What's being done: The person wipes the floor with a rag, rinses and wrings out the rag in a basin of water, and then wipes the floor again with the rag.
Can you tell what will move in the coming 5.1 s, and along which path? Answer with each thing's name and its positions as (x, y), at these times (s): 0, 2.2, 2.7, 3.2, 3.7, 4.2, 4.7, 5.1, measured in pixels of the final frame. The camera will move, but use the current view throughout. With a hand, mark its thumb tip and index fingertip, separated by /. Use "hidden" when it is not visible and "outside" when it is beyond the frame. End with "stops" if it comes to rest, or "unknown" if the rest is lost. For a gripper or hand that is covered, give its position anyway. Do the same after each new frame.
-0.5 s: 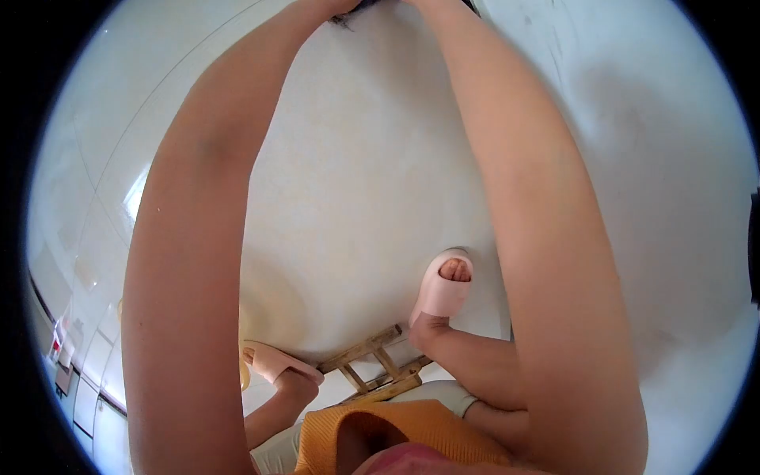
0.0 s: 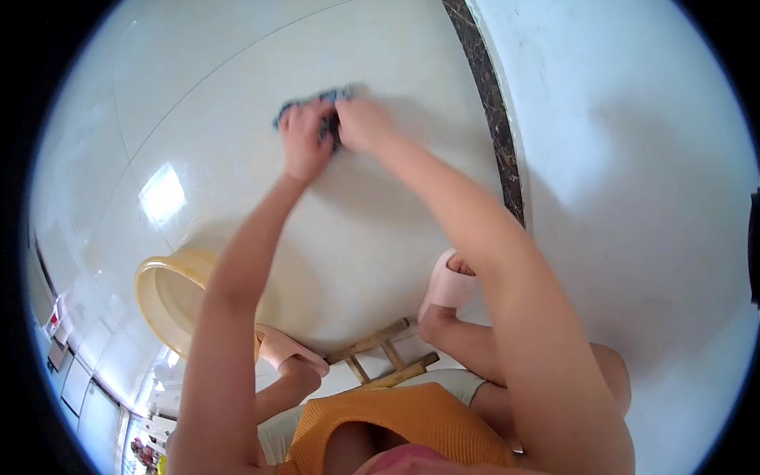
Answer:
blue-gray rag: (325, 115) (385, 86) (478, 145) (346, 288) (396, 208) (432, 240) (326, 293) (287, 287)
left hand: (323, 135)/(332, 104) (381, 62)/(377, 54) (468, 156)/(477, 147) (336, 287)/(349, 283) (410, 232)/(396, 209) (429, 235)/(433, 232) (309, 301)/(320, 294) (288, 294)/(278, 279)
right hand: (344, 122)/(343, 117) (401, 58)/(396, 49) (482, 173)/(487, 148) (346, 299)/(356, 291) (399, 211)/(395, 204) (432, 246)/(438, 244) (326, 302)/(328, 295) (284, 282)/(281, 277)

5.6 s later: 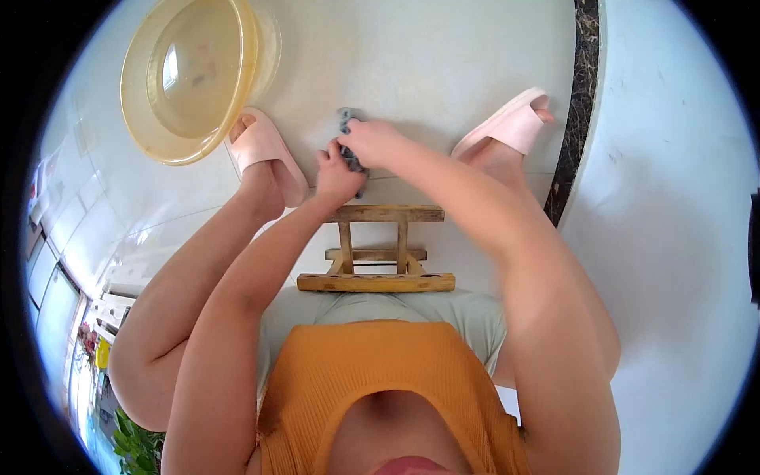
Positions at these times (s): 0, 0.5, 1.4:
blue-gray rag: (350, 151) (425, 101) (363, 149)
left hand: (361, 169)/(341, 140) (407, 106)/(403, 83) (345, 156)/(357, 146)
right hand: (359, 149)/(349, 144) (430, 110)/(438, 100) (355, 150)/(365, 152)

